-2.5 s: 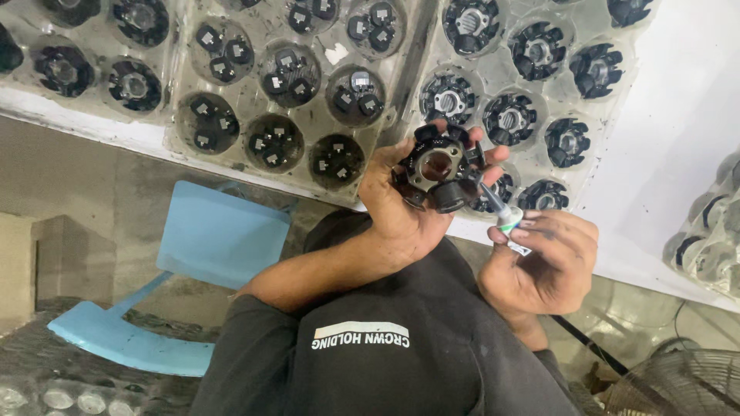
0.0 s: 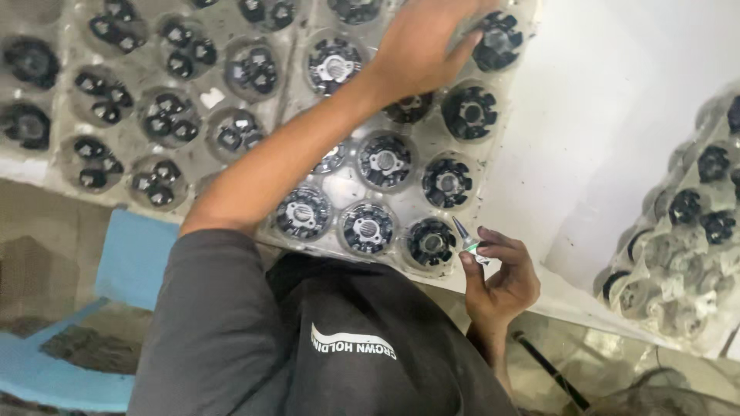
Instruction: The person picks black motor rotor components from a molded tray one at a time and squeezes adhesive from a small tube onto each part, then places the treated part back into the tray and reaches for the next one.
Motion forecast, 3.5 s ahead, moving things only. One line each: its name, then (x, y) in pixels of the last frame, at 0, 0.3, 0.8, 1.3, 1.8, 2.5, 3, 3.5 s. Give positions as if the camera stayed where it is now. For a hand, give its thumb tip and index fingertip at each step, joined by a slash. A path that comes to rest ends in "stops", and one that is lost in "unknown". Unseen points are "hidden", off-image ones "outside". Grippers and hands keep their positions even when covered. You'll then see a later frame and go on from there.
small adhesive tube: (472, 245) (431, 217) (281, 184) (219, 208) (99, 110) (54, 101) (137, 171) (75, 182)
left hand: (471, 40)/(491, 7) (240, 127)/(240, 104) (171, 157)/(172, 141) (123, 183)/(118, 166) outside outside unknown
right hand: (465, 251)/(485, 249) (430, 222)/(452, 211) (275, 195)/(299, 183) (213, 217)/(237, 206) (96, 119)/(108, 104) (49, 107)/(59, 92) (125, 172)/(148, 176) (59, 186)/(89, 185)

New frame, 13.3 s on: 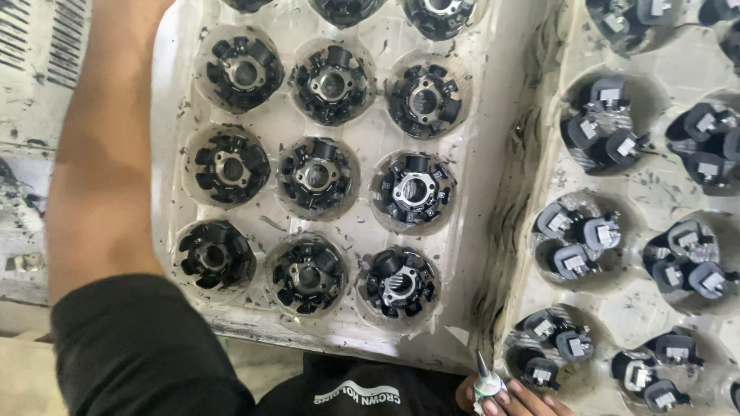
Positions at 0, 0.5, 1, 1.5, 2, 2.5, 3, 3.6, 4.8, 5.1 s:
small adhesive tube: (488, 385) (484, 373) (492, 374) (488, 391) (447, 384) (400, 397) outside outside (414, 408) outside
black motor rotor: (214, 257) (214, 257) (214, 257) (214, 257) (213, 308) (284, 387) outside outside outside (316, 410)
right hand: (474, 389)/(479, 395) (471, 373)/(484, 393) (478, 373)/(501, 399) (474, 387)/(509, 399) (433, 390)/(482, 372) (404, 396)/(411, 398) outside outside outside outside

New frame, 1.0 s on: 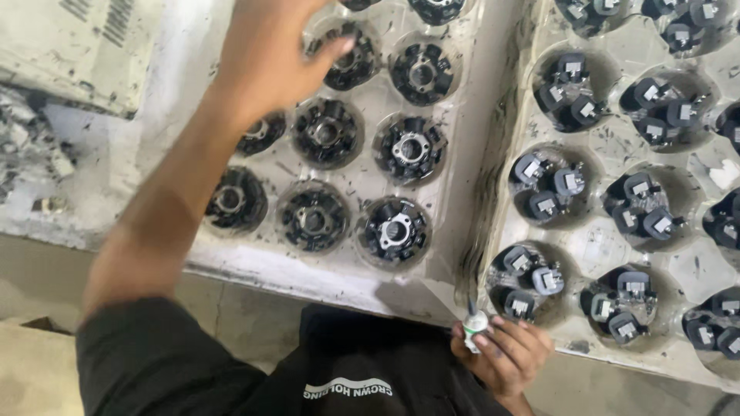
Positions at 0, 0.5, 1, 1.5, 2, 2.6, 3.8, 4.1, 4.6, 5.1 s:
small adhesive tube: (475, 325) (471, 327) (434, 313) (392, 320) (398, 344) (397, 337) (404, 334) (410, 339) (425, 359) (422, 354)
black motor rotor: (231, 199) (231, 199) (231, 231) (294, 281) (303, 325) (314, 329) (325, 317) (320, 304) (343, 298) (355, 304)
right hand: (463, 327)/(483, 343) (458, 324)/(489, 334) (421, 320)/(464, 299) (396, 323)/(401, 316) (402, 340)/(403, 335) (398, 347)/(408, 338) (414, 347)/(419, 344) (413, 342)/(427, 351) (400, 371)/(445, 357) (396, 366)/(433, 359)

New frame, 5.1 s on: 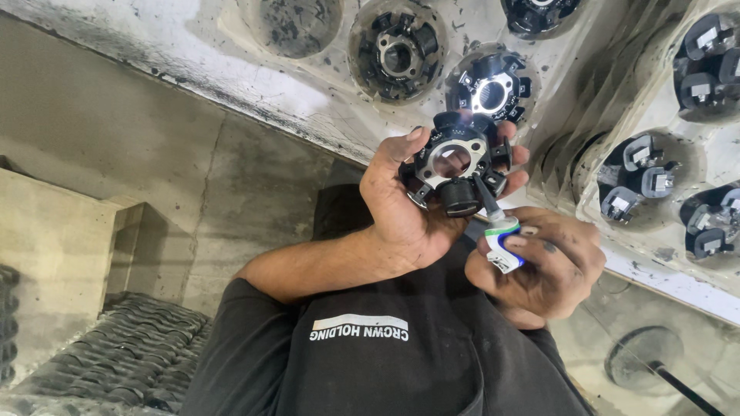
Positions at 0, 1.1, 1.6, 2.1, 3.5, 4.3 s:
small adhesive tube: (501, 235) (557, 232) (553, 186) (552, 201) (498, 219) (510, 220)
black motor rotor: (453, 162) (308, 52) (303, 31) (298, 5) stops
black motor rotor: hidden hidden hidden hidden (463, 150) (444, 151)
left hand: (413, 132)/(492, 130) (254, 33)/(312, 20) unknown
right hand: (463, 243)/(516, 240) (549, 248)/(582, 226) (561, 202)/(566, 184) (544, 219)/(567, 209) (494, 221)/(519, 228) (503, 219)/(535, 232)

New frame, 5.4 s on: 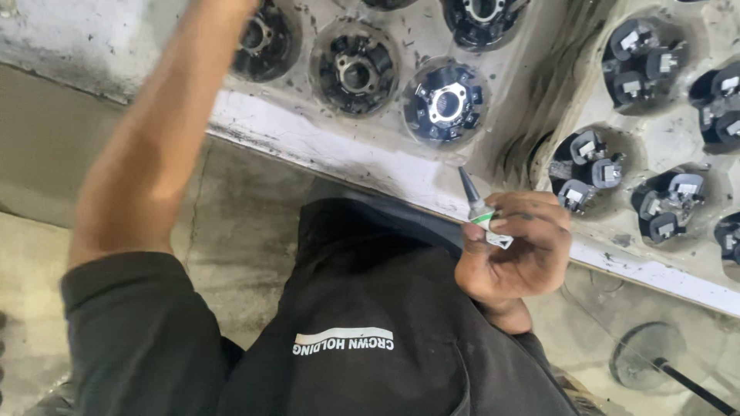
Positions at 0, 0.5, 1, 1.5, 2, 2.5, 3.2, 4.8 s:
small adhesive tube: (483, 216) (497, 212) (488, 202) (476, 227) (466, 225) (468, 227) (487, 234) (490, 229)
black motor rotor: hidden hidden hidden (417, 137) (425, 169) (427, 168) (417, 160) hidden
right hand: (472, 218)/(509, 223) (484, 216)/(519, 222) (469, 211)/(508, 214) (471, 231)/(493, 238) (466, 230)/(489, 234) (469, 228)/(493, 235) (481, 235)/(509, 241) (481, 231)/(514, 233)

